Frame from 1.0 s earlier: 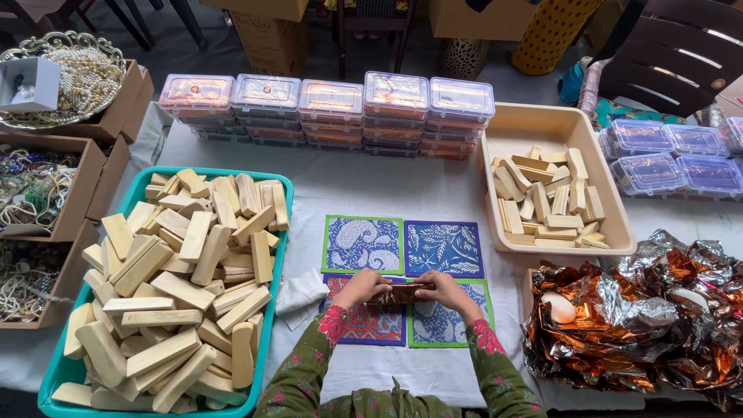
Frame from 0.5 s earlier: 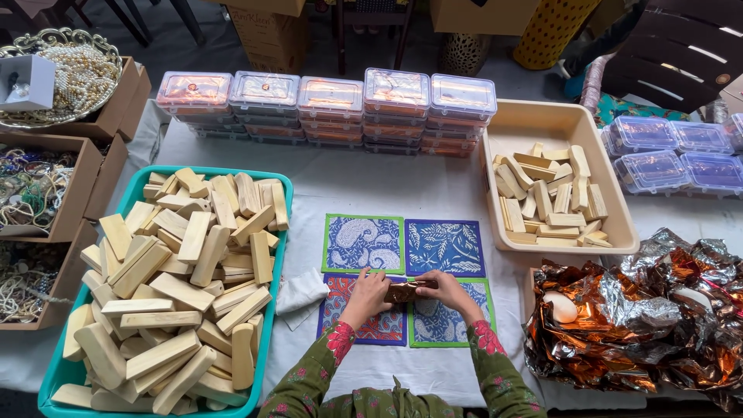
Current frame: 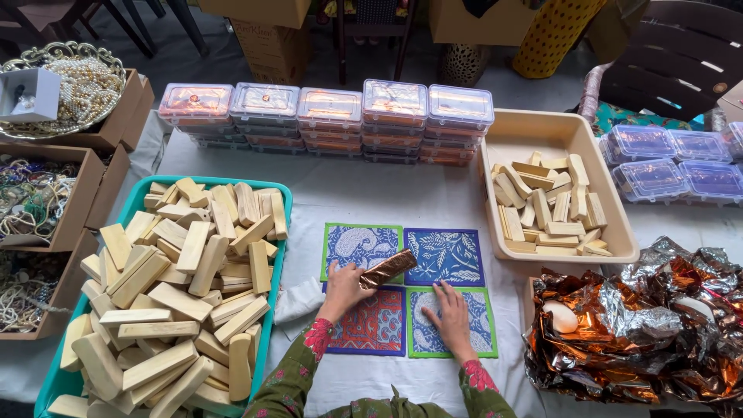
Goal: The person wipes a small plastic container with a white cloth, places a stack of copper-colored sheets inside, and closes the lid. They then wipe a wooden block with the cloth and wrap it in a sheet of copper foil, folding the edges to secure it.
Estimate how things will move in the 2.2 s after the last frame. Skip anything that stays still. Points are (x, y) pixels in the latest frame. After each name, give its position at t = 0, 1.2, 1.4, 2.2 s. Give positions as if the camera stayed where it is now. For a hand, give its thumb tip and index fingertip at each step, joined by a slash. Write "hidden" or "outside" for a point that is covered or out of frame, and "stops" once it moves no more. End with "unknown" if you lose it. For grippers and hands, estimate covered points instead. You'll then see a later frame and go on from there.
copper foil-wrapped block: (388, 268) (360, 229) stops
white cloth: (301, 301) (301, 301) (295, 301) (398, 328)
left hand: (374, 290)/(364, 275) (351, 262)/(324, 240) (333, 310)/(313, 296) (386, 294)/(387, 298)
right hand: (423, 306)/(436, 283) (423, 306)/(435, 284) (422, 306)/(435, 284) (415, 309)/(406, 291)

